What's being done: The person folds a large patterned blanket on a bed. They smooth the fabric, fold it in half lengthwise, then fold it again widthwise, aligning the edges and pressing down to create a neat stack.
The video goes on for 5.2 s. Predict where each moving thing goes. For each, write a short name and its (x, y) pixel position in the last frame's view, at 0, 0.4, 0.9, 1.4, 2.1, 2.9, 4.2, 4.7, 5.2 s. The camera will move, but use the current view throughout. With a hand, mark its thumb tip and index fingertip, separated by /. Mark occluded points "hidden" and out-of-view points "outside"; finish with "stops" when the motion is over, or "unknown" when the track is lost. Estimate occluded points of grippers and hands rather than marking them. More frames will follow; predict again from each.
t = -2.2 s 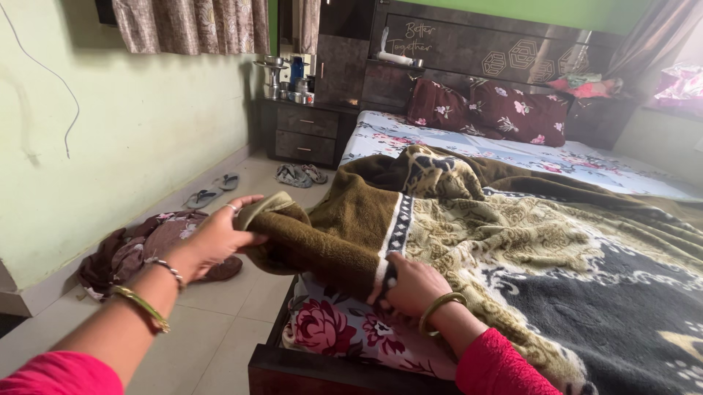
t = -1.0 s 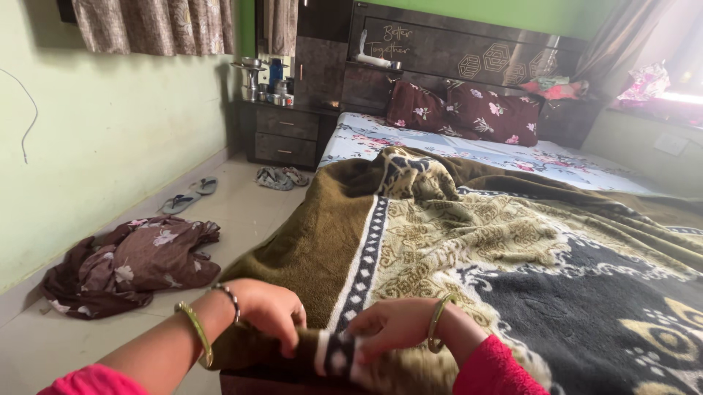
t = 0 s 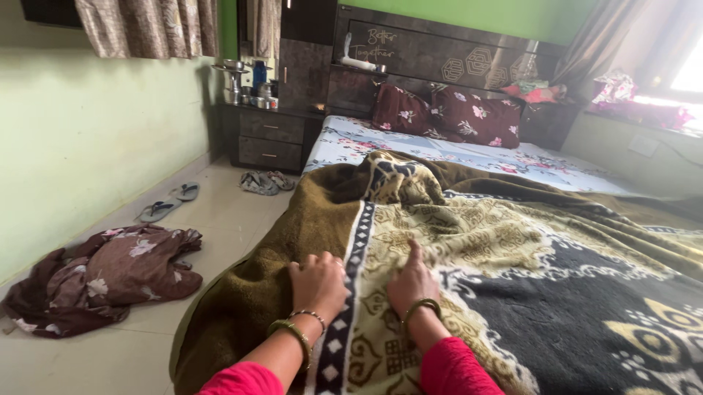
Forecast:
large brown, beige and black patterned blanket: (467, 261) (467, 259) (468, 254) (462, 248) (445, 237) (444, 231) (434, 230) (437, 228) (424, 214)
left hand: (341, 276)/(335, 274) (342, 249)/(339, 247) (370, 278)/(360, 265) (317, 245)/(323, 241) (291, 227)/(281, 212) (345, 243)/(343, 223) (342, 240)/(335, 231) (323, 224)/(318, 212) (317, 220)/(322, 207)
right hand: (398, 274)/(419, 241) (389, 280)/(407, 257) (415, 287)/(421, 266) (362, 249)/(370, 241) (359, 245)/(365, 244) (352, 247)/(354, 209) (370, 244)/(373, 234) (376, 232)/(379, 218) (373, 226)/(364, 204)

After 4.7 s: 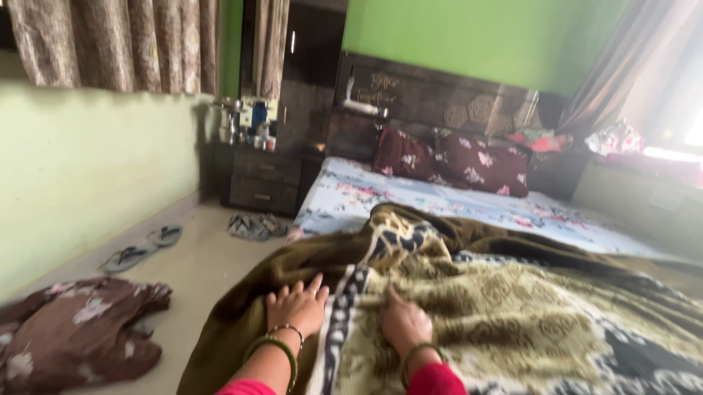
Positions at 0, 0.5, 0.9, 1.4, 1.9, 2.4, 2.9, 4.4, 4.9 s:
large brown, beige and black patterned blanket: (467, 307) (452, 290) (448, 289) (448, 295) (446, 292) (444, 290) (439, 286) (439, 277) (438, 286)
left hand: (326, 291)/(320, 274) (318, 287)/(325, 270) (315, 260)/(320, 245) (336, 281)/(334, 246) (323, 248)/(329, 234) (349, 242)/(351, 229) (350, 263)/(323, 219) (360, 255)/(351, 242) (363, 250)/(353, 229)
right hand: (387, 301)/(389, 282) (382, 292)/(371, 264) (387, 267)/(382, 250) (378, 284)/(389, 243) (386, 262)/(396, 241) (402, 249)/(396, 231) (392, 277)/(389, 233) (387, 259)/(391, 240) (394, 247)/(390, 236)

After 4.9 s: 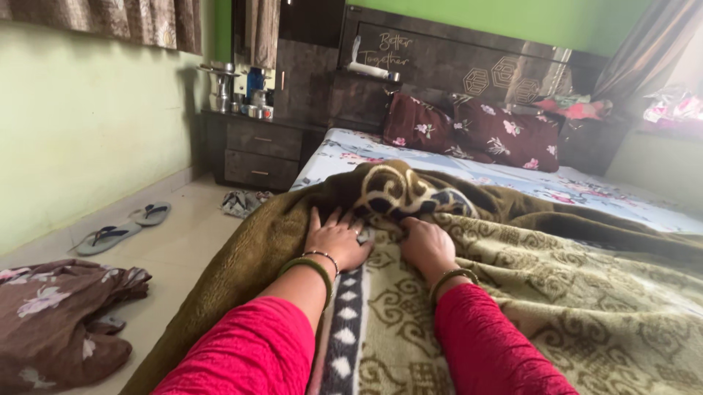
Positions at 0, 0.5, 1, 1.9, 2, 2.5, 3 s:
large brown, beige and black patterned blanket: (461, 285) (426, 316) (429, 325) (424, 308) (422, 308) (420, 309) (408, 272)
left hand: (371, 241)/(359, 216) (357, 226)/(373, 197) (356, 273)/(355, 243) (350, 274)/(352, 273) (351, 273)/(355, 270) (333, 263)/(333, 232) (308, 226)/(320, 214)
right hand: (408, 238)/(403, 224) (402, 217)/(413, 189) (401, 276)/(433, 213) (392, 261)/(391, 192) (391, 272)/(391, 201) (400, 260)/(399, 239) (420, 224)/(427, 221)

